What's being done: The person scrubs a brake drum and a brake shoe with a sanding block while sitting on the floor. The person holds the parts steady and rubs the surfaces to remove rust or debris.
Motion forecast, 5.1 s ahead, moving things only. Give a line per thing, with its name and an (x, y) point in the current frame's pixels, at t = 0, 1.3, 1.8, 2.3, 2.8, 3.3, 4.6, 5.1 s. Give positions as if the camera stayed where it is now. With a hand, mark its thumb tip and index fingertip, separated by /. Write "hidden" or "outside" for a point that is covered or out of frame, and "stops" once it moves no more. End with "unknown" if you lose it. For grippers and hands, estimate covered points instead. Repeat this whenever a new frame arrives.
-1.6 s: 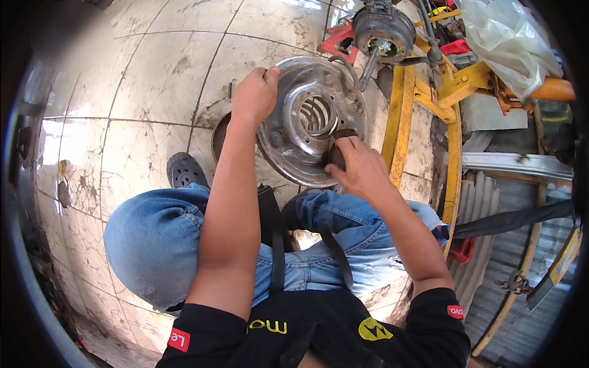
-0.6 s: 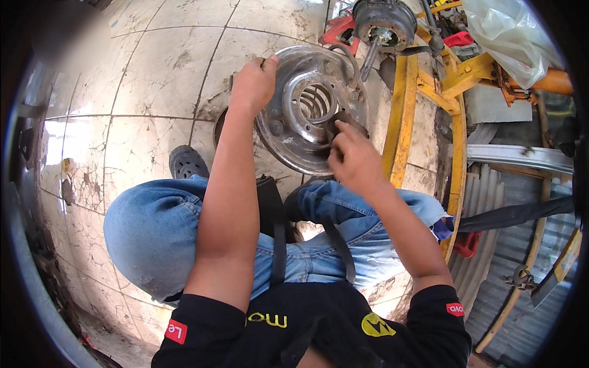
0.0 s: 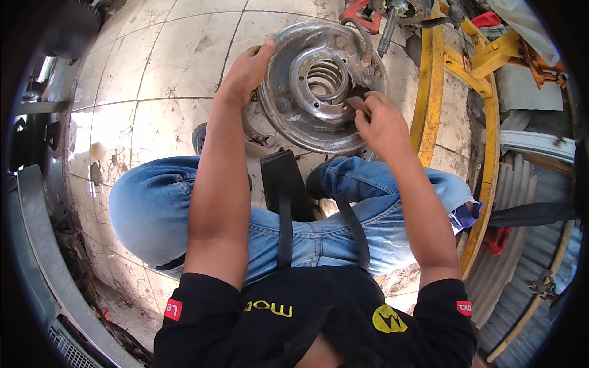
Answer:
round metal brake backing plate: (321, 87) (326, 86) (334, 73) (298, 38) (232, 17) (254, 22) (261, 62) (262, 56)
brown sandpaper piece: (358, 99) (383, 95) (384, 57) (372, 24) (422, 57) (426, 69) (417, 63) (418, 69)
left hand: (270, 41)/(269, 50) (286, 32)/(279, 41) (274, 34)/(276, 43) outside outside (246, 39)/(253, 23) (243, 107)/(231, 109) (252, 91)/(256, 92)
right hand: (358, 113)/(360, 106) (396, 87)/(390, 89) (396, 49)/(395, 51) (393, 16)/(387, 20) (432, 44)/(419, 43) (429, 64)/(424, 66) (428, 61)/(421, 58) (425, 65)/(420, 62)

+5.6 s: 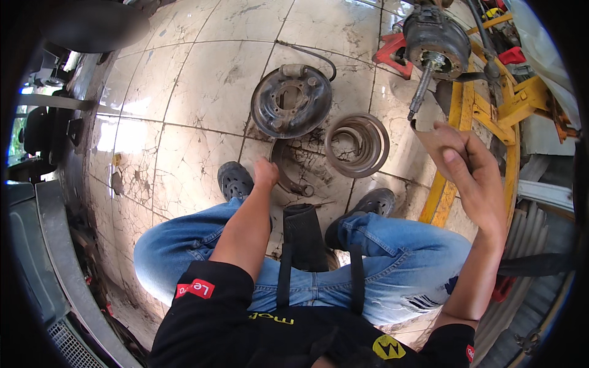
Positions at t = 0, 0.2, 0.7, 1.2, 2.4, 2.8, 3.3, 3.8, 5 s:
brown sandpaper piece: (438, 148) (438, 148) (437, 114) (414, 90) (385, 135) (387, 131) (387, 127) (381, 131) (354, 141)
curved rusty brake shoe: (280, 169) (285, 175) (255, 167) (348, 254) (346, 177) (345, 185) (346, 187) (334, 187) (327, 185)
left hand: (274, 164)/(266, 162) (277, 175)/(266, 171) (245, 116)/(249, 113) (305, 123)/(317, 125) (331, 162)/(340, 158) (336, 154)/(341, 160) (332, 171)/(334, 174) (309, 154)/(334, 166) (311, 149)/(338, 161)
right hand: (447, 150)/(441, 135) (447, 150)/(440, 138) (451, 108)/(441, 99) (413, 126)/(405, 100) (376, 168)/(358, 141) (385, 158)/(368, 130) (382, 151)/(369, 124) (372, 159)/(357, 131) (367, 167)/(346, 141)

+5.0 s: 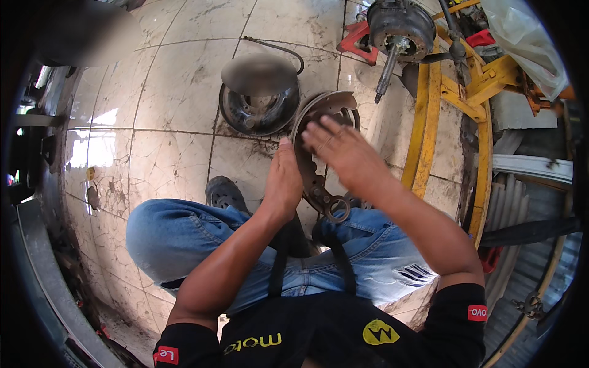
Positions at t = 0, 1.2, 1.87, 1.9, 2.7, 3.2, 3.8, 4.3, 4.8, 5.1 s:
brown sandpaper piece: (324, 125) (348, 110) (322, 122) (330, 118) (332, 119) (343, 114) (356, 109) (334, 114) (341, 119) (342, 113)
right hand: (339, 149)/(316, 126) (345, 140)/(321, 119) (337, 153)/(306, 136) (341, 149)/(311, 130) (346, 144)/(319, 122) (353, 135)/(333, 111) (359, 134)/(340, 108) (345, 141)/(328, 115) (338, 144)/(327, 118) (337, 141)/(329, 115)

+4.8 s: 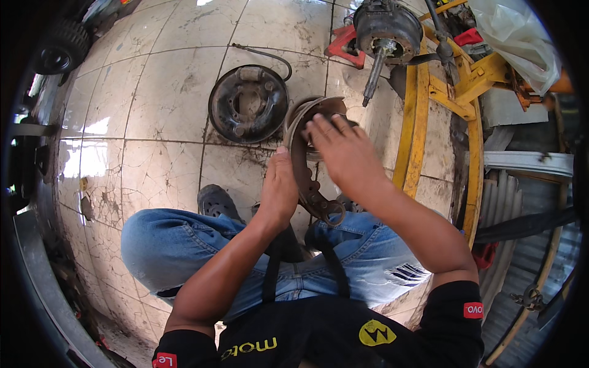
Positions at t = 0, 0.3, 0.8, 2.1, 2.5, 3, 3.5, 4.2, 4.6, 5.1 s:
brown sandpaper piece: (329, 125) (329, 119) (309, 132) (331, 120) (331, 115) (323, 119) (309, 131) (326, 121) (322, 124) (309, 128)
curved rusty brake shoe: (297, 154) (299, 155) (296, 158) (292, 146) (291, 142) (289, 138) (286, 137) stops
left hand: (277, 146)/(301, 154) (279, 147)/(304, 157) (275, 144)/(301, 152) (278, 137)/(292, 151) (271, 152)/(298, 162) (270, 158)/(298, 168) (268, 158)/(301, 170) (266, 154)/(296, 163) stops
right hand: (326, 150)/(315, 125) (325, 147)/(317, 121) (319, 161)/(304, 136) (338, 147)/(315, 126) (338, 142)/(316, 119) (331, 147)/(304, 127) (326, 154)/(300, 135) (333, 147)/(304, 125) (324, 147)/(304, 128) (321, 150)/(298, 133)

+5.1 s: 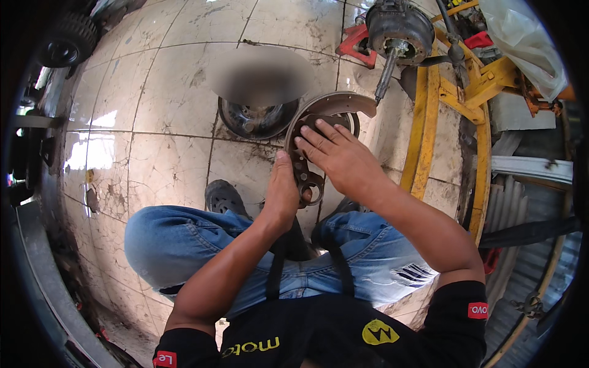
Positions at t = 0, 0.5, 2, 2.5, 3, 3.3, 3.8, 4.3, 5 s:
brown sandpaper piece: (321, 125) (322, 126) (341, 114) (334, 119) (321, 126) (331, 119) (320, 124) (318, 123) (343, 111)
right hand: (332, 147)/(310, 129) (334, 149)/(310, 129) (337, 145)/(315, 125) (335, 146)/(313, 128) (332, 151)/(307, 133) (336, 145)/(312, 126) (332, 151)/(308, 131) (330, 153)/(308, 133) (349, 137)/(328, 110)

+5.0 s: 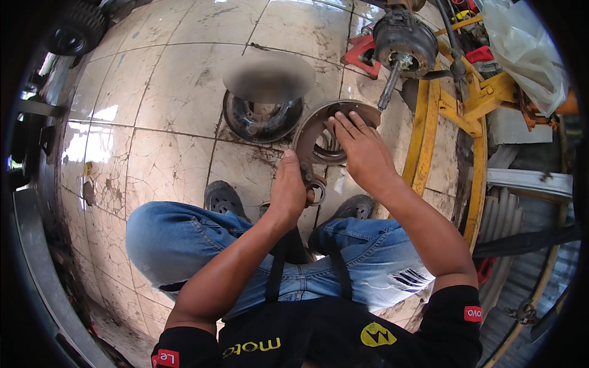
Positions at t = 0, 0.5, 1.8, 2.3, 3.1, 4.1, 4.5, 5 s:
brown sandpaper piece: (348, 121) (322, 132) (339, 126) (347, 123) (336, 124) (322, 131) (343, 119) (332, 127)
right hand: (353, 146)/(334, 119) (337, 156)/(318, 131) (340, 152)/(324, 127) (340, 152)/(323, 127) (335, 157)/(316, 133) (338, 159)/(312, 134) (345, 151)/(321, 124) (335, 158)/(313, 135)

